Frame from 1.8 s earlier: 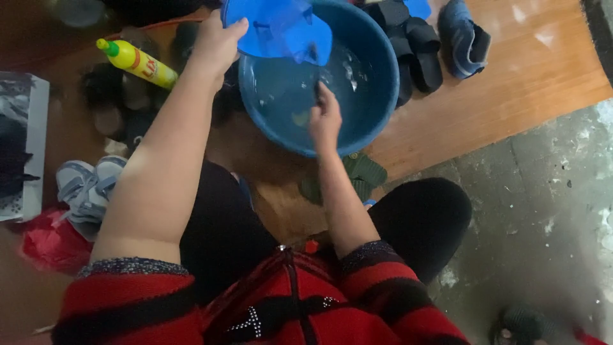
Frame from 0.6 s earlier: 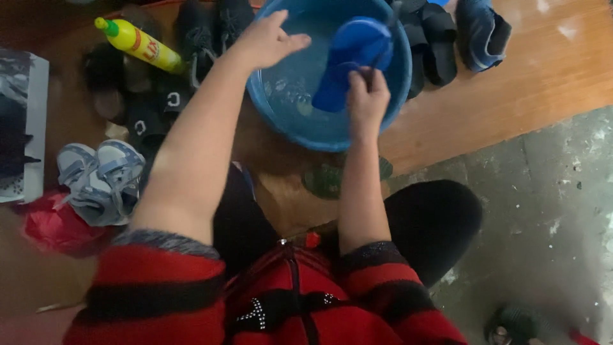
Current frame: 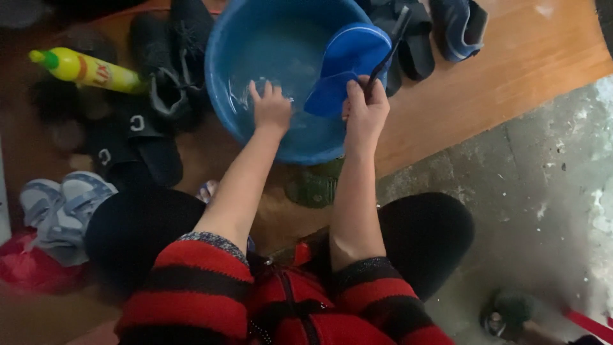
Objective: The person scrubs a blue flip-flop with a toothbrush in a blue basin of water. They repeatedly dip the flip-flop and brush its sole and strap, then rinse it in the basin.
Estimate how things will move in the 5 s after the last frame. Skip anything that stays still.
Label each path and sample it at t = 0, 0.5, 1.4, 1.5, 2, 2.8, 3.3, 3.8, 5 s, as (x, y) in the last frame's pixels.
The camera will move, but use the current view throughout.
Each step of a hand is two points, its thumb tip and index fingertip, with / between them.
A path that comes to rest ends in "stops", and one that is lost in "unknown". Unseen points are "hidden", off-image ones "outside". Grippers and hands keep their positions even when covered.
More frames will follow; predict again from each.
blue flip-flop: (345, 69) (323, 87) (270, 66) (271, 62) (268, 57) (309, 83) (306, 67) (308, 65) (315, 62)
black toothbrush: (383, 61) (358, 65) (351, 81) (336, 89) (327, 109) (340, 54) (365, 34) (370, 49) (367, 36)
left hand: (287, 103)/(285, 104) (322, 93)/(320, 64) (269, 44)/(253, 36) (267, 43)/(250, 36) (265, 31)/(268, 39) (318, 52)/(315, 66) (313, 43)/(312, 61) (317, 54)/(309, 70) (321, 41)/(320, 50)
right hand: (352, 80)/(351, 81) (338, 84)/(340, 92) (356, 92)/(353, 65) (349, 100)/(340, 85) (340, 113)/(333, 114) (359, 59)/(344, 45) (382, 41)/(370, 31) (389, 52)/(378, 43) (379, 40)/(371, 31)

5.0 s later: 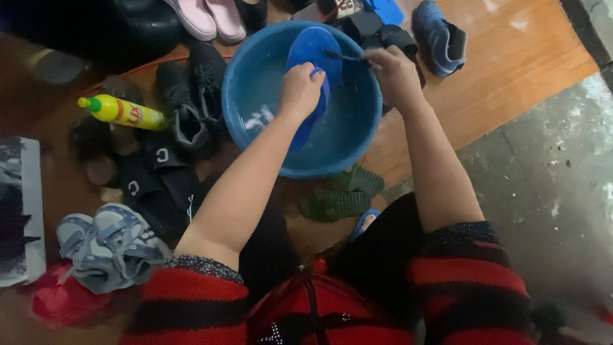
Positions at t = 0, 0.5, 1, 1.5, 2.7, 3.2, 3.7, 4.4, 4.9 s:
blue flip-flop: (316, 86) (317, 85) (313, 81) (314, 81) (315, 77) (319, 80) (317, 77) (316, 69) (305, 85)
black toothbrush: (360, 60) (356, 57) (358, 59) (359, 63) (357, 59) (358, 55) (359, 54) (353, 80) (320, 155)
left hand: (320, 68)/(320, 76) (319, 67)/(319, 83) (314, 70)/(313, 71) (315, 71)/(311, 72) (312, 60)/(314, 70) (314, 66)/(317, 77) (313, 61)/(316, 72) (308, 51)/(308, 67) (306, 71)/(297, 74)
right hand: (371, 63)/(363, 56) (371, 59)/(359, 52) (373, 62)/(360, 55) (373, 65)/(362, 61) (370, 68)/(360, 58) (370, 64)/(360, 54) (369, 64)/(362, 53) (361, 84)/(352, 79) (375, 137)/(393, 132)

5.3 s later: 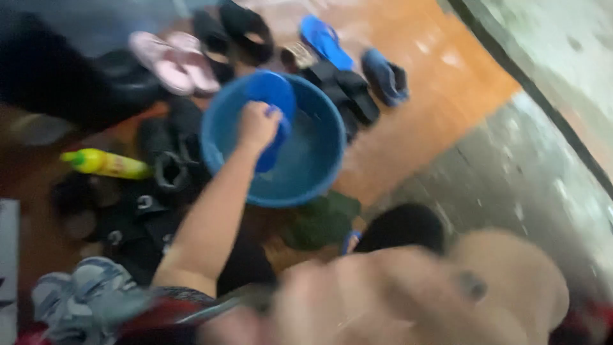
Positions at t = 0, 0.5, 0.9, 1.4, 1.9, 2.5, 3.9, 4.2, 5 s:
blue flip-flop: (274, 119) (289, 116) (284, 128) (286, 126) (291, 130) (287, 133) (288, 128) (291, 123) (293, 128)
black toothbrush: (225, 305) (282, 110) (268, 109) (275, 113) (268, 114) (261, 106) (259, 107) (262, 128) (258, 104)
left hand: (277, 109)/(270, 117) (298, 102)/(291, 109) (279, 117)/(280, 118) (276, 118)/(280, 125) (266, 118)/(270, 112) (258, 112)/(260, 105) (258, 112)/(261, 106) (257, 129)/(262, 127) (255, 109)/(258, 104)
right hand: (358, 118)/(356, 104) (296, 133)/(294, 124) (292, 119)/(296, 106) (291, 109)/(289, 113) (296, 110)/(298, 122) (293, 112)/(299, 124) (293, 109)/(297, 123) (298, 107)/(299, 121) (296, 106)/(303, 121)

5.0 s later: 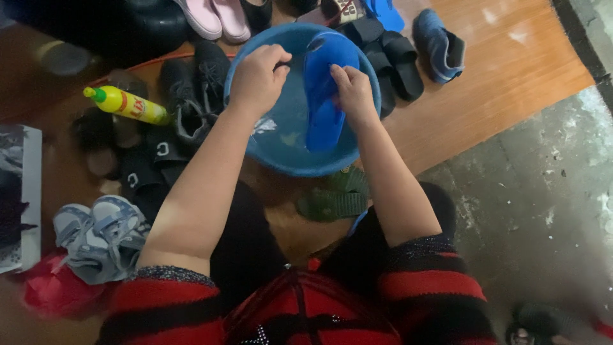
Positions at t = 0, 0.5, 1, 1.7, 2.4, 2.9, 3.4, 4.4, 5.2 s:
blue flip-flop: (326, 91) (324, 90) (331, 76) (338, 80) (340, 71) (340, 70) (345, 86) (336, 81) (310, 88)
black toothbrush: (289, 59) (292, 66) (295, 70) (300, 94) (295, 101) (312, 96) (314, 108) (320, 105) (318, 70)
left hand: (286, 65)/(290, 59) (289, 71)/(292, 66) (296, 71)/(299, 67) (299, 92)/(305, 94) (288, 100)/(288, 108) (311, 97)/(311, 103) (310, 102)/(316, 105) (316, 110)/(317, 70) (321, 71)/(322, 59)
right hand: (333, 65)/(338, 84) (332, 67)/(334, 84) (346, 57)/(348, 78) (356, 55)/(359, 77) (352, 58)/(354, 62) (356, 64)/(347, 43) (358, 54)/(359, 51) (354, 56)/(354, 42) (310, 89)/(324, 78)

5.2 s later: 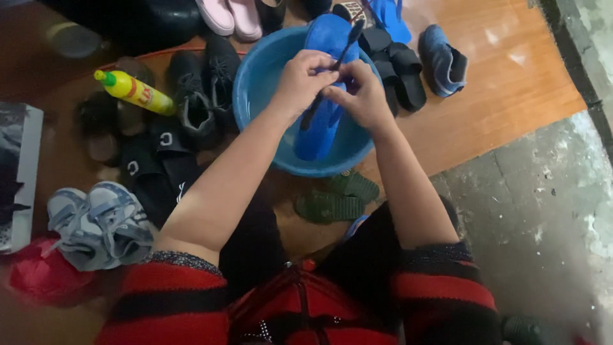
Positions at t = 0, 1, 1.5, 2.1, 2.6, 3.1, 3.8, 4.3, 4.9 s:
blue flip-flop: (324, 88) (321, 85) (328, 86) (320, 73) (324, 64) (323, 65) stops
black toothbrush: (333, 71) (372, 68) (371, 81) (351, 84) (346, 85) (349, 79) (368, 62) (368, 76) (349, 79)
left hand: (336, 73)/(337, 61) (315, 58)/(316, 71) (322, 60)/(320, 81) (309, 46)/(310, 61) (314, 45)/(316, 55) (312, 45)/(313, 55) (318, 53)/(319, 65) (323, 56)/(322, 68) (311, 44)/(313, 54)
right hand: (325, 88)/(338, 80) (378, 81)/(370, 79) (383, 92)/(368, 77) (371, 88)/(357, 80) (360, 91)/(350, 83) (365, 87)/(356, 76) (377, 74)/(374, 63) (381, 82)/(370, 73) (368, 87)/(358, 75)

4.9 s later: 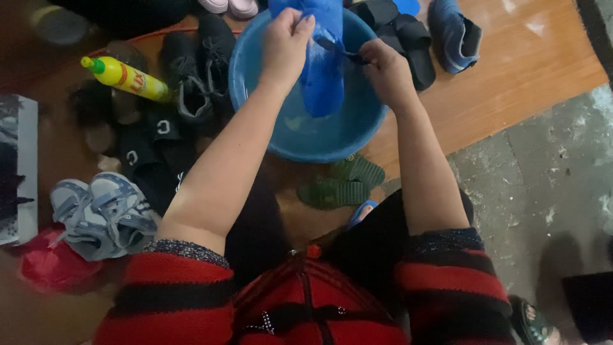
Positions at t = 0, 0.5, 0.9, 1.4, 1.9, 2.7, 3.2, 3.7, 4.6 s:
blue flip-flop: (321, 46) (316, 42) (311, 40) (292, 35) (293, 42) (297, 39) (300, 45) (326, 62) (321, 63)
black toothbrush: (351, 56) (346, 69) (338, 74) (347, 117) (337, 72) (342, 80) (366, 48) (375, 48) (383, 38)
left hand: (308, 18)/(310, 29) (292, 7)/(301, 16) (282, 2)/(289, 15) outside/(271, 15) (273, 3)/(278, 18) (278, 5)/(284, 11) (290, 17)/(292, 31) (323, 42)/(322, 55) (324, 45)/(323, 56)
right hand: (371, 65)/(360, 51) (362, 72)/(352, 68) (352, 67)/(343, 71) (355, 127)/(356, 127) (353, 78)/(345, 69) (352, 81)/(344, 75) (387, 57)/(374, 49) (389, 52)/(379, 42) (399, 50)/(393, 38)

